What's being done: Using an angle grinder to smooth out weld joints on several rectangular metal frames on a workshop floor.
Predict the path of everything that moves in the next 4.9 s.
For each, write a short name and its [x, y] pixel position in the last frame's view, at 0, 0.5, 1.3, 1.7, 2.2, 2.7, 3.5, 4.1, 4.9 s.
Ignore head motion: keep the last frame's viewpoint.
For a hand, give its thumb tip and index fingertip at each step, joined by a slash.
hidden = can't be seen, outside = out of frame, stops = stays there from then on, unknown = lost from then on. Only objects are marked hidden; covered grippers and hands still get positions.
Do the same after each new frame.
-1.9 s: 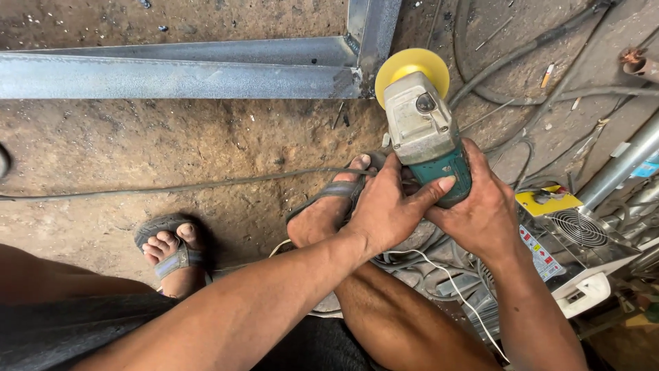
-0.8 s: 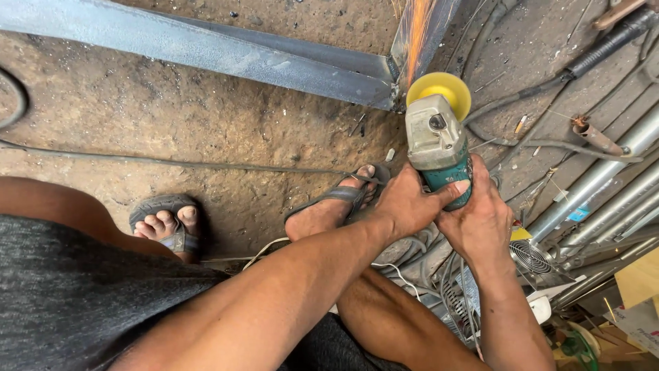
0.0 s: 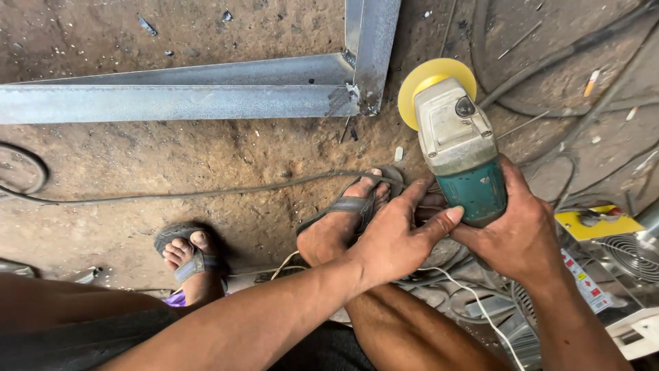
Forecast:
teal angle grinder with yellow disc: [457, 147] [451, 142] [414, 159] [407, 162] [402, 168] [400, 166] [404, 170] [420, 167] [547, 227]
rectangular welded metal frame: [196, 98] [196, 98] [196, 98] [196, 98] [196, 98] [196, 98] [196, 98] [196, 98] outside
left hand: [459, 212]/[450, 190] [455, 204]/[449, 176] [423, 202]/[425, 204] [410, 206]/[406, 213] [405, 210]/[400, 218] [401, 208]/[396, 212] [407, 213]/[402, 214] [415, 227]/[408, 205] [128, 149]/[124, 86]
right hand: [446, 223]/[488, 160] [443, 219]/[482, 147] [425, 237]/[453, 158] [416, 244]/[443, 169] [412, 250]/[436, 183] [407, 248]/[429, 188] [404, 251]/[435, 191] [401, 243]/[445, 190] [484, 279]/[499, 254]

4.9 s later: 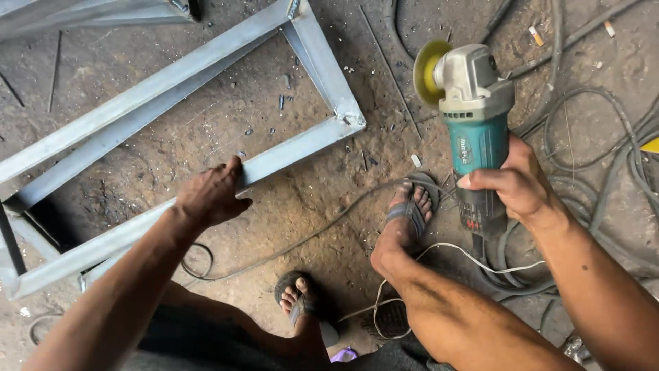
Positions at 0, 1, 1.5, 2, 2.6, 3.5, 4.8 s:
teal angle grinder with yellow disc: [476, 122] [415, 136] [392, 118] [393, 119] [388, 107] [355, 134] [377, 121]
rectangular welded metal frame: [170, 149] [172, 139] [147, 146] [162, 136] [177, 128] [171, 138] [180, 123]
left hand: [241, 200]/[235, 171] [180, 151]/[177, 135] [203, 151]/[189, 119] [205, 153]/[190, 127] [190, 139]/[191, 124] [201, 158]/[188, 136] [189, 147]/[183, 127]
right hand: [462, 178]/[468, 159] [410, 191]/[436, 154] [386, 173]/[408, 130] [382, 174]/[403, 138] [378, 164]/[400, 130] [358, 180]/[374, 143] [364, 173]/[382, 140]

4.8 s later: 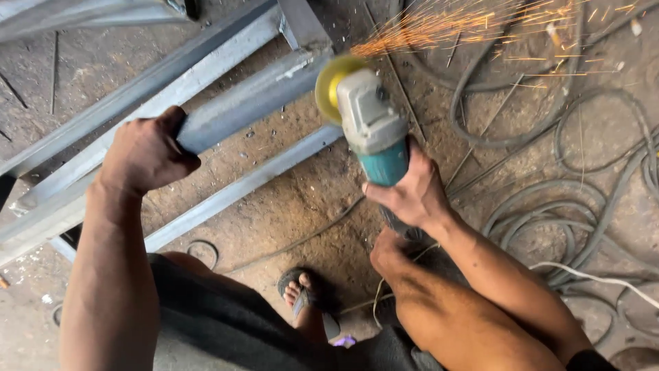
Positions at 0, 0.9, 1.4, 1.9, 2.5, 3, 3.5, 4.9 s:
teal angle grinder with yellow disc: [377, 137] [377, 147] [372, 141] [370, 151] [377, 146] [413, 126] [412, 120] [415, 114]
rectangular welded metal frame: [180, 134] [177, 140] [176, 140] [178, 138] [181, 143] [190, 137] [195, 140] [204, 140]
left hand: [190, 160]/[183, 141] [192, 164]/[178, 146] [203, 169]/[186, 145] [202, 169]/[183, 145] [198, 167]/[179, 148] [195, 171]/[173, 146] [201, 175]/[180, 152] [207, 176]/[191, 153]
right hand: [363, 190]/[382, 156] [368, 197]/[386, 165] [359, 195]/[382, 156] [365, 201]/[382, 166] [367, 196]/[384, 164] [390, 177]/[395, 143] [410, 150]/[406, 139] [407, 147]/[404, 136]

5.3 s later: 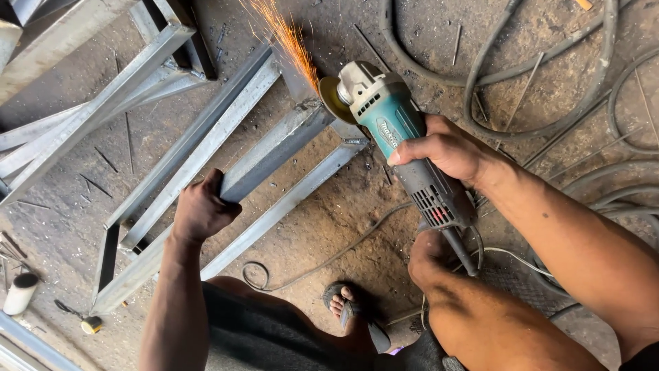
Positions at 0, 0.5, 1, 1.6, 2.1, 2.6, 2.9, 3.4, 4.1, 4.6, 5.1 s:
left hand: [238, 210]/[221, 193] [238, 208]/[219, 192] [236, 211]/[218, 192] [233, 212]/[217, 195] [233, 210]/[216, 194] [233, 210]/[216, 196] [231, 213]/[214, 198] [233, 212]/[213, 196] [231, 212]/[212, 196] [228, 213]/[212, 197] [225, 214]/[211, 197]
right hand: [386, 161]/[389, 147] [378, 169]/[380, 153] [384, 167]/[388, 151] [383, 170]/[389, 150] [383, 173]/[387, 150] [378, 172]/[382, 149] [383, 177]/[386, 155] [387, 179]/[389, 157] [385, 178]/[388, 157] [380, 176]/[385, 152] [379, 175]/[386, 151]

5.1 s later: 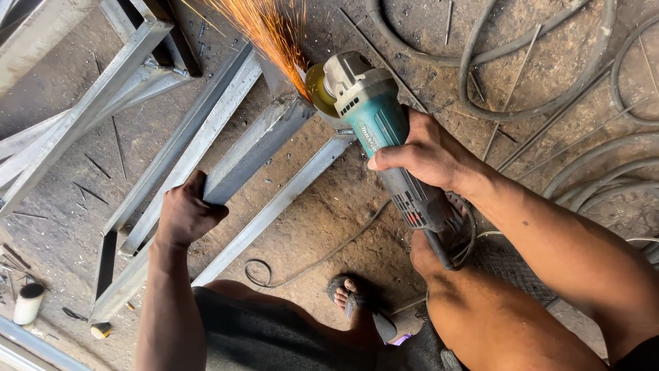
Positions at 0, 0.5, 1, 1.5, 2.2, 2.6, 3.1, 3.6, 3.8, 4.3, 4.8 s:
teal angle grinder with yellow disc: [376, 122] [375, 120] [375, 120] [370, 132] [392, 137] [363, 122] [348, 124] [330, 129] [328, 136] [338, 119] [411, 87]
rectangular welded metal frame: [215, 183] [216, 183] [217, 182] [221, 187] [179, 191] [166, 182] [169, 185] [165, 186] [165, 186] [169, 188] [189, 216]
left hand: [220, 213]/[203, 197] [225, 212]/[207, 197] [226, 210]/[209, 197] [233, 212]/[214, 197] [182, 194]/[172, 156] [175, 172]/[159, 158] [177, 173]/[165, 150] [176, 173]/[167, 150] [172, 175]/[169, 149] [173, 178]/[172, 153] [262, 206]/[235, 186]
right hand: [372, 164]/[379, 138] [370, 166]/[376, 136] [368, 168]/[371, 137] [364, 177]/[366, 145] [380, 204]/[399, 149] [365, 181]/[382, 131] [353, 181]/[372, 135] [344, 187]/[359, 138] [343, 192]/[356, 142] [346, 178]/[357, 136] [394, 147]/[416, 106]

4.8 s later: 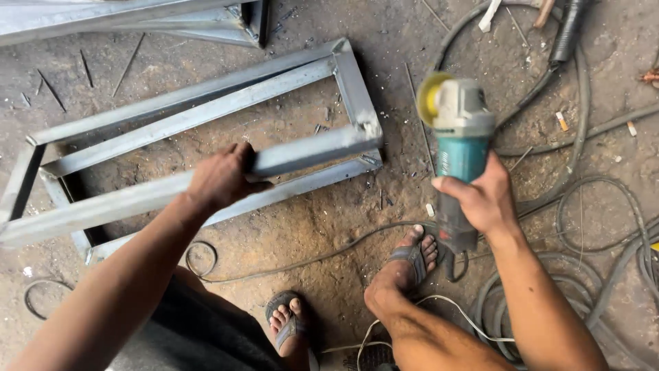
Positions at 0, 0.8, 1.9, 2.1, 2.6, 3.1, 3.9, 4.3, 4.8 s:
teal angle grinder with yellow disc: [461, 142] [487, 206] [470, 207] [451, 212] [405, 150] [384, 137] [378, 130] [380, 127] [384, 129]
rectangular welded metal frame: [201, 160] [212, 148] [223, 161] [226, 167] [207, 170] stops
left hand: [265, 187]/[248, 158] [225, 98]/[226, 77] [226, 132]/[230, 113] [236, 144]/[241, 125] [388, 200]/[370, 201] [404, 139]/[413, 155] [400, 134]/[414, 147] [400, 137]/[415, 149] [407, 140]/[418, 152]
right hand: [430, 181]/[454, 159] [466, 238]/[485, 216] [444, 245]/[470, 215] [427, 246]/[454, 217] [404, 190]/[425, 151] [406, 163]/[407, 132] [404, 154]/[400, 123] [403, 154]/[399, 121] [406, 155]/[405, 123]

